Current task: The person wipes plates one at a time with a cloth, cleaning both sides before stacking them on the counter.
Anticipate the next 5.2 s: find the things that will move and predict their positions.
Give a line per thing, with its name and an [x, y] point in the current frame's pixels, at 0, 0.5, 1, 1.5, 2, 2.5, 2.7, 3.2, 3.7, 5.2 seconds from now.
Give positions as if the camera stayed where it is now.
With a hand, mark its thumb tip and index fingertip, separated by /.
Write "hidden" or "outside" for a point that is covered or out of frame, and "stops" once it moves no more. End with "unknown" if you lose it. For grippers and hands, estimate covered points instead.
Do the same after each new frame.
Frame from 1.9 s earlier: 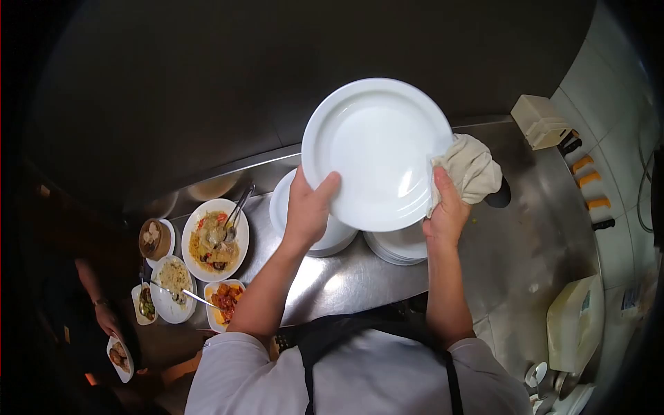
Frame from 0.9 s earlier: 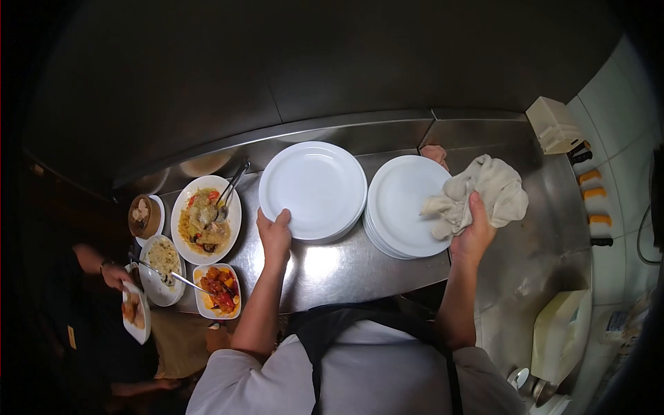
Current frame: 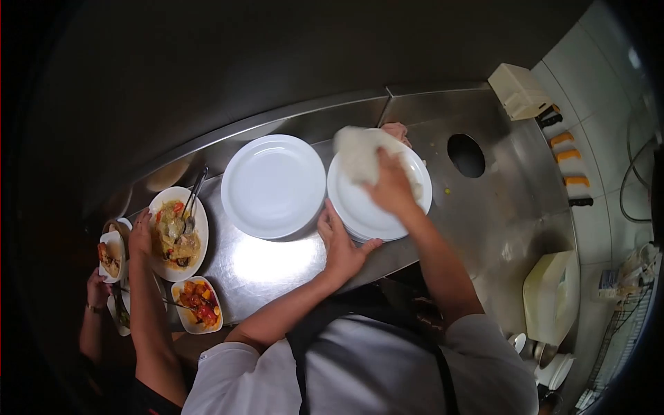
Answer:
cream cloth: [365, 156] [340, 166] [403, 176] [419, 179] [479, 114] [523, 174] [537, 198] [511, 182] [507, 179] [488, 173]
white round plate: [379, 185] [379, 185] [366, 196] [377, 189] [448, 193] [466, 195] [442, 202] [458, 122] [454, 108] [403, 201]
left hand: [378, 239]/[325, 201] [368, 251]/[312, 214] [354, 204]/[345, 169] [358, 150]/[334, 136] [408, 148]/[402, 148] [433, 147]/[428, 147] [429, 154]/[428, 155] [414, 116]/[402, 113] [417, 130]/[409, 115] [445, 158]/[454, 177]
right hand: [362, 184]/[379, 151] [337, 198]/[351, 156] [404, 205]/[419, 176] [416, 202]/[434, 181] [481, 194]/[453, 168] [480, 218]/[459, 191] [521, 214]/[506, 188] [494, 175]/[492, 157] [493, 171]/[493, 156] [439, 208]/[453, 184]

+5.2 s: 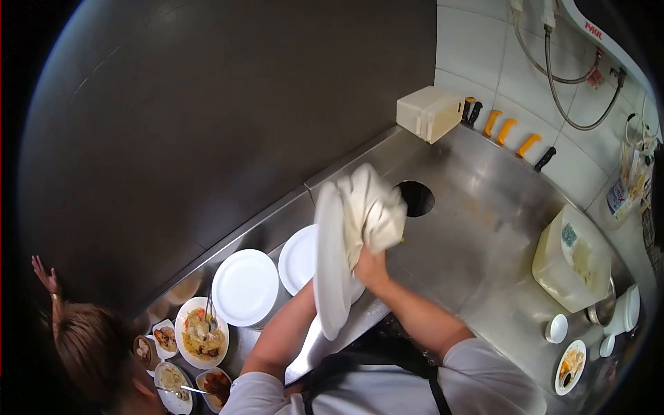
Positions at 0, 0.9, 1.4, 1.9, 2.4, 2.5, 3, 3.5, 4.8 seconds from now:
cream cloth: [369, 211] [434, 184] [388, 236] [397, 202] [375, 206] [368, 207] [365, 214] [387, 215] [306, 234]
white round plate: [332, 259] [359, 205] [344, 194] [339, 187] [247, 299] [243, 312] [244, 305] [245, 286] [245, 286]
left hand: [340, 217]/[360, 226] [306, 214]/[315, 205] [321, 218]/[314, 211] [309, 198]/[310, 199] [233, 326]/[236, 322] [232, 340]/[235, 336] [243, 329]/[242, 328] [253, 324]/[259, 330] [334, 296]/[292, 286]
right hand: [341, 253]/[342, 233] [412, 202]/[409, 190] [370, 236]/[370, 223] [377, 208]/[375, 201] [381, 209]/[366, 202] [374, 209]/[359, 202] [372, 218]/[356, 210] [387, 224]/[380, 215] [308, 255]/[310, 223]

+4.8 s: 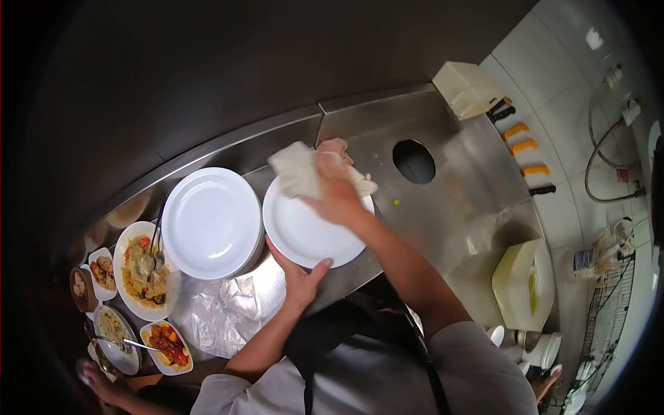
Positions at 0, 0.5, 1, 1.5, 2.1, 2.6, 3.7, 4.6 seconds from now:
cream cloth: [309, 171] [315, 171] [347, 204] [343, 168] hidden hidden [451, 214] [408, 226]
white round plate: [316, 217] [316, 217] [316, 217] [317, 209] [397, 185] [405, 192] [419, 140] [237, 241]
left hand: [332, 262]/[274, 233] [339, 268]/[268, 236] [302, 264]/[275, 244] [298, 229]/[275, 224] [351, 183]/[337, 171] [355, 177]/[347, 162] [381, 171]/[373, 151] [207, 279]/[209, 263]
right hand: [303, 199]/[318, 158] [316, 197]/[322, 161] [358, 227]/[357, 193] [352, 189]/[358, 159] [425, 196]/[395, 180] [451, 232]/[426, 198] [441, 204]/[434, 185] [408, 237]/[407, 216]

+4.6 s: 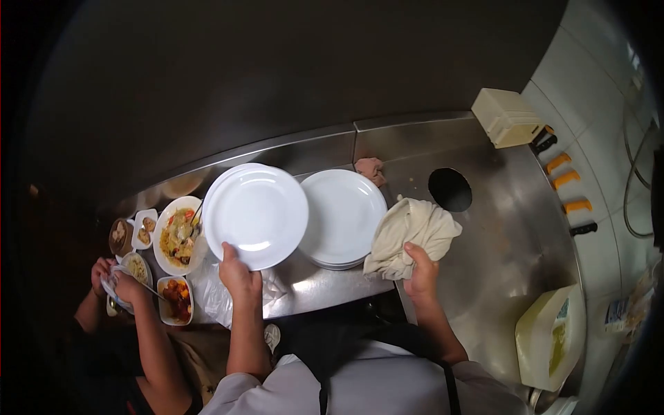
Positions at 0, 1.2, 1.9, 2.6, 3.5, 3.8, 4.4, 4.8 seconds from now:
cream cloth: [411, 236] [414, 227] [446, 230] [422, 134] [395, 137] [505, 131] [475, 120] [471, 132]
white round plate: [257, 218] [242, 206] stops
white round plate: [341, 216] [341, 216] [336, 219] [403, 196] [423, 140] [404, 172] [426, 218] [427, 239]
left hand: [224, 241]/[232, 233] [302, 237]/[294, 237] [306, 228]/[305, 216] [378, 186]/[381, 158] [370, 138]/[383, 121] [351, 147]/[363, 142] [396, 167]/[401, 168] [402, 185]/[404, 182]
right hand: [407, 245]/[413, 227] [416, 235]/[423, 216] [465, 241]/[460, 219] [420, 164]/[445, 132] [389, 177]/[414, 147] [490, 164]/[476, 146] [439, 193]/[425, 173] [483, 220]/[442, 180]

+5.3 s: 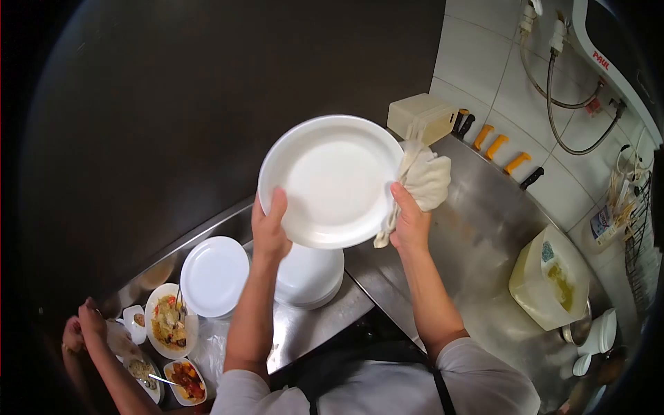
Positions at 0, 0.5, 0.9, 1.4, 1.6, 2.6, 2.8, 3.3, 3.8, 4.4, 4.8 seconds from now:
cream cloth: [422, 179] [411, 196] [346, 240] [318, 174] [315, 267] [410, 167] [379, 205] [350, 250] [322, 260] [351, 252] [352, 248]
white round plate: [334, 182] [328, 169] [299, 227] [299, 245] [284, 221] [334, 181] [323, 173] [229, 275] [211, 286] [213, 275] [213, 275]
white round plate: [308, 270] [308, 270] [308, 270] [308, 270] [308, 270] [308, 270] [308, 270] [308, 270] [308, 270] [308, 270] [245, 264]
left hand: [280, 189]/[285, 179] [258, 165]/[273, 170] [299, 202]/[315, 211] [309, 221]/[327, 232] [300, 202]/[320, 212] [293, 177]/[299, 174] [281, 184]/[286, 179] [213, 303]/[210, 296] [218, 313]/[211, 314] [275, 289]/[265, 289] [280, 293]/[267, 285]
right hand: [397, 184]/[399, 168] [379, 197]/[388, 183] [318, 273]/[311, 257] [319, 226]/[324, 176] [310, 294]/[312, 240] [391, 167]/[397, 149] [368, 196]/[367, 192] [338, 255]/[340, 239] [315, 264]/[319, 244] [346, 255]/[353, 236] [347, 247]/[351, 232]

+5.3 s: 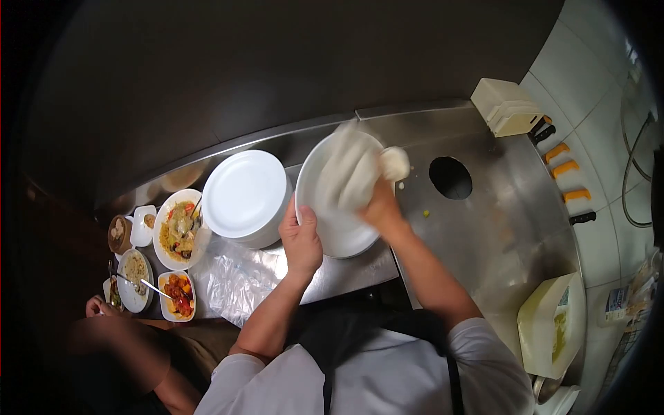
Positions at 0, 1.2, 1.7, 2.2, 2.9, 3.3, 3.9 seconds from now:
cream cloth: [356, 169] [473, 98] [471, 101] [460, 176] [471, 141] [472, 156] [490, 142]
white round plate: [340, 195] [385, 161] [422, 203] [325, 162] [395, 198] [407, 111] [407, 119]
left hand: [304, 203]/[310, 185] [335, 145]/[338, 138] [386, 164]/[385, 154] [324, 165]/[335, 167] [388, 162]/[394, 156] [361, 133]/[351, 120] [356, 128]/[369, 111]
right hand: [352, 189]/[358, 164] [467, 139]/[444, 122] [431, 173]/[413, 153] [493, 184]/[468, 156] [419, 169]/[423, 144] [463, 162]/[475, 146] [483, 152]/[486, 134]

